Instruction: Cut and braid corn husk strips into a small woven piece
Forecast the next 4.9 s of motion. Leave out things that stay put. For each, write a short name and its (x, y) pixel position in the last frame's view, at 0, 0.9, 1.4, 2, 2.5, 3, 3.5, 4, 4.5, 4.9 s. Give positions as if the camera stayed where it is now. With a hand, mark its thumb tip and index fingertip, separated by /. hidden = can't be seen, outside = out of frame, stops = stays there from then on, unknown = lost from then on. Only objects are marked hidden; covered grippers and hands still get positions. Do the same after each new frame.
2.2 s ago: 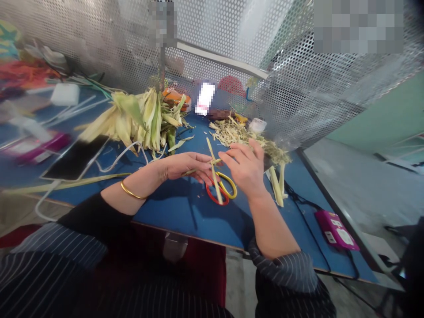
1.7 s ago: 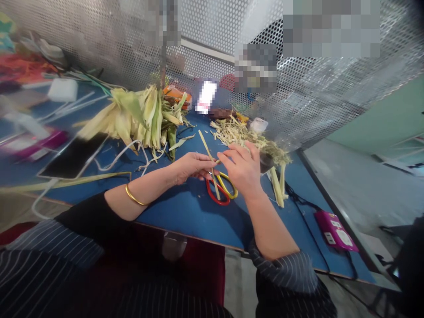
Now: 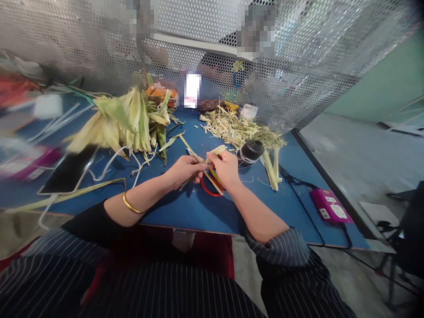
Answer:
small woven corn husk piece: (206, 163) (201, 161) (203, 167) (194, 157) (195, 155) (198, 155) (197, 153) (201, 158) (194, 150) (193, 153)
left hand: (209, 166)/(207, 171) (205, 156)/(204, 167) (206, 166)/(205, 175) (200, 153)/(201, 158) (200, 153)/(204, 153) (199, 155)/(204, 155) (203, 156)/(202, 159) (206, 162)/(207, 161) (192, 153)/(192, 151) (195, 155)/(194, 154)
right hand: (208, 152)/(208, 158) (213, 150)/(212, 151) (208, 157)/(206, 160) (198, 169)/(195, 165) (203, 164)/(202, 164) (201, 162)/(203, 165) (195, 168)/(189, 168) (204, 156)/(207, 159) (205, 160)/(198, 148) (203, 163)/(195, 160)

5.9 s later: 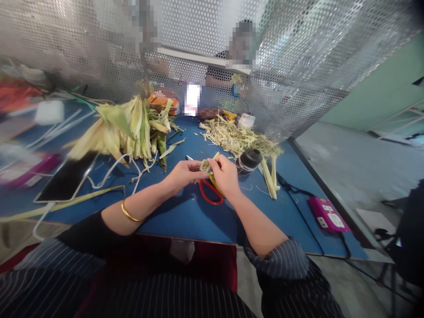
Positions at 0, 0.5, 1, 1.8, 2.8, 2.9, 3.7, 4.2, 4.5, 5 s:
small woven corn husk piece: (206, 165) (205, 164) (198, 161) (203, 164) (205, 174) (206, 174) (207, 178) (205, 172) (195, 161) (196, 159)
left hand: (209, 176)/(212, 170) (208, 170)/(207, 165) (201, 164)/(202, 163) (202, 167)/(203, 164) (201, 176)/(207, 175) (202, 178)/(208, 178) (211, 184)/(210, 189) (210, 176)/(204, 182) (200, 157)/(201, 160) (201, 155)/(199, 164)
right hand: (209, 159)/(216, 170) (209, 159)/(214, 170) (203, 174)/(203, 164) (207, 167)/(210, 171) (207, 166)/(208, 171) (209, 168)/(209, 171) (207, 163)/(206, 167) (208, 160)/(211, 166) (208, 164)/(207, 169) (193, 174)/(191, 183)

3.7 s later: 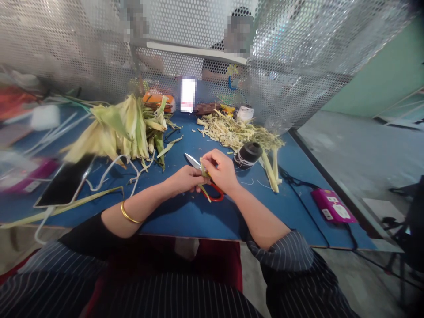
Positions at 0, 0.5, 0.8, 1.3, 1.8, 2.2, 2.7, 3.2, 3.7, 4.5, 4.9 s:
small woven corn husk piece: (205, 175) (203, 169) (192, 158) (192, 157) (194, 161) (195, 157) (194, 158) (195, 162) (198, 167) (203, 170) (203, 169)
left hand: (210, 181)/(209, 186) (208, 173)/(203, 180) (197, 154)/(199, 157) (197, 152)/(197, 161) (199, 155)/(197, 155) (197, 149)/(199, 158) (193, 149)/(195, 155) (202, 163)/(203, 161) (205, 171)/(205, 169) (209, 176)/(204, 180) (208, 169)/(205, 178)
right hand: (204, 160)/(204, 164) (206, 157)/(209, 163) (205, 161)/(204, 166) (190, 172)/(189, 181) (188, 171)/(188, 179) (196, 169)/(195, 180) (204, 157)/(205, 163) (208, 157)/(209, 163) (205, 158)/(204, 163) (207, 158)/(210, 164) (213, 152)/(214, 149)

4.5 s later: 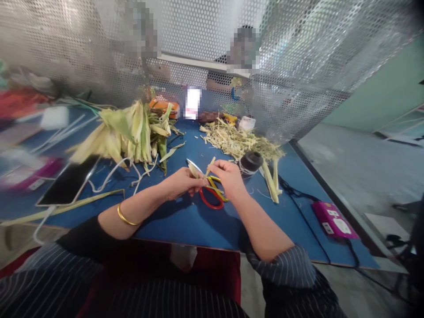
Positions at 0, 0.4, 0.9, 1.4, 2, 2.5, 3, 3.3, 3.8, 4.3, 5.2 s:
small woven corn husk piece: (205, 177) (205, 176) (207, 179) (202, 174) (205, 176) (202, 175) (206, 180) (209, 171) (204, 170) (206, 173) (200, 163)
left hand: (210, 183)/(206, 187) (209, 176)/(207, 184) (210, 184)/(207, 192) (205, 166)/(208, 177) (211, 178)/(203, 186) (208, 185)/(209, 188) (209, 188)/(200, 193) (210, 172)/(203, 184) (207, 168)/(205, 177) (209, 175)/(199, 185) (202, 165)/(200, 159)
right hand: (209, 165)/(211, 171) (215, 159)/(216, 156) (208, 166)/(210, 173) (215, 156)/(212, 164) (215, 159)/(214, 168) (202, 171)/(203, 176) (205, 170)/(209, 177) (210, 164)/(213, 172) (224, 154)/(225, 154) (212, 160)/(211, 169) (198, 175)/(199, 181)

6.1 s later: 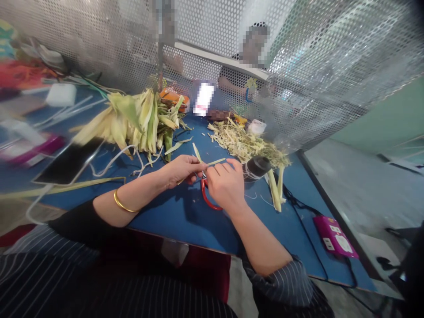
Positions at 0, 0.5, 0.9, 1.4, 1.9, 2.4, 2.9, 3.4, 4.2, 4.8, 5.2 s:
small woven corn husk piece: (203, 166) (201, 165) (203, 161) (210, 170) (204, 153) (208, 159) (205, 160) (204, 163) (208, 172) stops
left hand: (212, 166)/(205, 171) (208, 165)/(202, 169) (208, 159)/(207, 163) (214, 174)/(209, 180) (206, 156)/(207, 154) (209, 162)/(212, 161) (208, 162)/(210, 155) (209, 164)/(207, 163) (210, 180)/(202, 185) (214, 175)/(202, 183) (211, 178)/(208, 186)
right hand: (209, 173)/(209, 176) (207, 177)/(207, 184) (206, 173)/(209, 184) (216, 163)/(214, 171) (220, 161)/(218, 163) (205, 171)/(203, 178) (202, 173)/(201, 182) (209, 173)/(208, 177) (214, 170)/(210, 173) (215, 164)/(214, 172) (212, 167)/(214, 168)

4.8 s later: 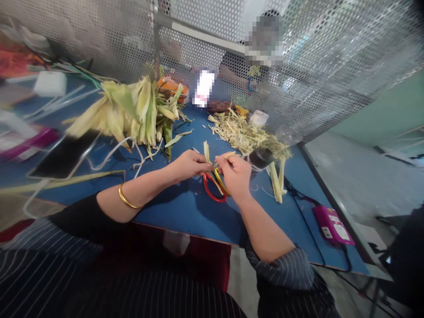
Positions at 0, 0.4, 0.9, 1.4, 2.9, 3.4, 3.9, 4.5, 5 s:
small woven corn husk piece: (213, 165) (211, 166) (212, 170) (207, 151) (208, 155) (208, 157) (209, 159) (211, 164) (212, 166)
left hand: (217, 168)/(204, 176) (213, 171)/(210, 179) (212, 179)/(208, 186) (210, 147)/(214, 155) (211, 150)/(218, 155) (210, 158)/(216, 155) (209, 161)/(213, 160) (215, 165)/(214, 170) (216, 171)/(213, 176)
right hand: (217, 156)/(216, 164) (215, 159)/(216, 160) (211, 161)/(214, 170) (215, 157)/(209, 155) (216, 159)/(213, 164) (217, 161)/(211, 165) (214, 160)/(212, 163) (217, 157)/(217, 161) (222, 155)/(220, 159)

